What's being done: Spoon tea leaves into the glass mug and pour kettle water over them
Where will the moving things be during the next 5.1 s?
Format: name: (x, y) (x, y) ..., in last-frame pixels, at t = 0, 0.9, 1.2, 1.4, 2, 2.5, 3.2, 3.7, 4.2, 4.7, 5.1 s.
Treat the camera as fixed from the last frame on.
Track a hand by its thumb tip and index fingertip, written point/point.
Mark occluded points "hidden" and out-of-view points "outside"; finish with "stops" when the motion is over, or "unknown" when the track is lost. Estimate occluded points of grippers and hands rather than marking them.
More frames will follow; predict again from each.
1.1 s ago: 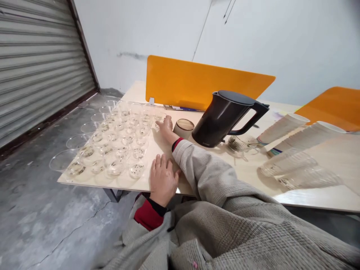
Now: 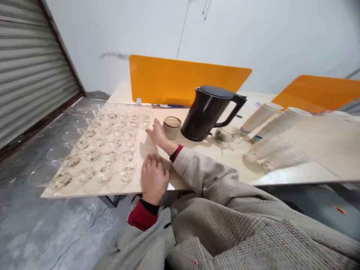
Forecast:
clear plastic cup: hidden (274, 142) (272, 142) (272, 141) (264, 141) (266, 142) (193, 150) (173, 149) stops
stack of clear plastic cups: (263, 150) (263, 150) (263, 150) (264, 148) (255, 150) stops
right hand: (145, 130)/(150, 118) (280, 142)/(273, 139) (280, 141)/(272, 141) (279, 141)/(271, 141) (269, 141)/(261, 141) (279, 135)/(271, 138) (198, 148)/(193, 152) (174, 150)/(172, 154) (192, 149)/(186, 142) (300, 159)/(332, 153) (270, 156)/(291, 152)

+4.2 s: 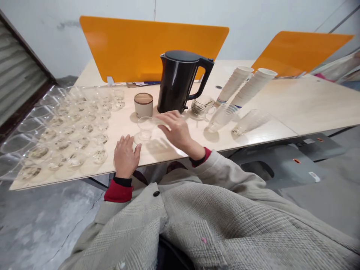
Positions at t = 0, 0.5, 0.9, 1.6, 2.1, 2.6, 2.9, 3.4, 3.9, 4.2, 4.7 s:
beige ceramic tea canister: (144, 107) (144, 107) (144, 107) (144, 107) (144, 107) (143, 109) (149, 94) (157, 146) (147, 149) stops
round wooden lid: (143, 98) (143, 98) (143, 98) (143, 98) (143, 98) (143, 99) (152, 83) (162, 135) (149, 142) stops
left hand: (139, 145)/(135, 138) (140, 143)/(135, 137) (140, 143)/(134, 137) (139, 145)/(135, 138) (140, 145)/(135, 138) (141, 145)/(136, 138) (140, 145)/(136, 139) (131, 146)/(130, 140) (155, 157)/(140, 135) stops
right hand: (160, 124)/(154, 119) (259, 120)/(285, 111) (238, 123)/(256, 117) (221, 131)/(233, 116) (159, 105)/(160, 95) (138, 106)/(141, 92) (145, 91)/(150, 74) (154, 146)/(154, 124) (142, 152)/(145, 131) (140, 151)/(144, 130) (140, 149)/(142, 132)

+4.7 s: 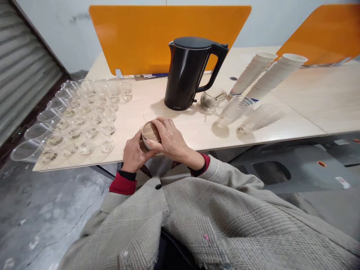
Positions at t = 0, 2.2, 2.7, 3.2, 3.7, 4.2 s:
round wooden lid: (152, 133) (186, 124) stops
long gold spoon: (218, 97) (229, 92) (170, 121) (163, 125) (163, 122) (166, 117)
right hand: (144, 141)/(147, 124) (273, 91)/(256, 100) (182, 123)/(178, 121) (165, 127)/(162, 130) (169, 122)/(166, 126) (179, 114)/(177, 119)

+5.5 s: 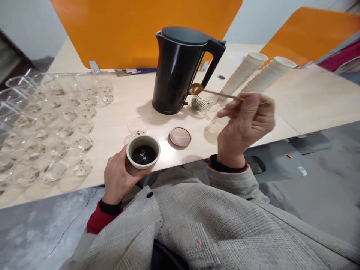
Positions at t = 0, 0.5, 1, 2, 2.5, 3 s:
beige ceramic tea canister: (142, 155) (141, 155) (144, 154) (138, 156) (138, 156) (149, 147)
round wooden lid: (179, 137) (179, 137) (179, 137) (143, 152) (141, 153) (157, 138)
long gold spoon: (222, 94) (215, 97) (203, 103) stops
right hand: (255, 96)/(240, 100) (221, 92)/(212, 94) (204, 106)/(210, 93) (133, 173)/(129, 137) (131, 175)/(129, 142) (146, 157)/(142, 120)

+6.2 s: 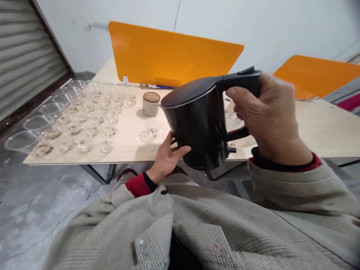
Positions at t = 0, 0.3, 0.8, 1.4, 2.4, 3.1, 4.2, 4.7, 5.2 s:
black electric kettle: (198, 124) (199, 127) (197, 127) (195, 127) (193, 126) (195, 127) (191, 91) (184, 90) (186, 88)
left hand: (193, 145)/(185, 133) (192, 145)/(186, 137) (187, 142)/(187, 137) (185, 141)/(186, 136) (185, 141)/(185, 136) (186, 143)/(186, 136) (141, 135)/(139, 132) stops
right hand: (228, 88)/(233, 95) (212, 89)/(224, 91) (197, 89)/(205, 90) (190, 91)/(200, 91) (187, 90)/(197, 90) (194, 91)/(205, 91) (221, 73)/(217, 73) (207, 76)/(209, 77) (209, 83)/(220, 77)

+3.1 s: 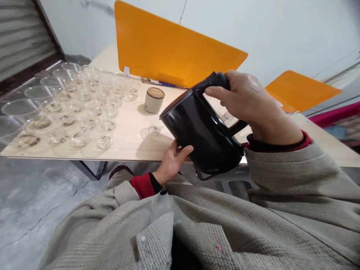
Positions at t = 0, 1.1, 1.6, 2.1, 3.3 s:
black electric kettle: (202, 129) (197, 91) (188, 89) (191, 87) (196, 87)
left hand: (193, 145)/(190, 137) (143, 133)/(140, 129) (145, 134)/(142, 131) (144, 134)/(141, 130) (143, 131)/(143, 120)
right hand: (206, 92)/(219, 93) (232, 76)/(225, 76) (214, 78)/(215, 79) (216, 85)/(225, 81) (162, 131)/(162, 121)

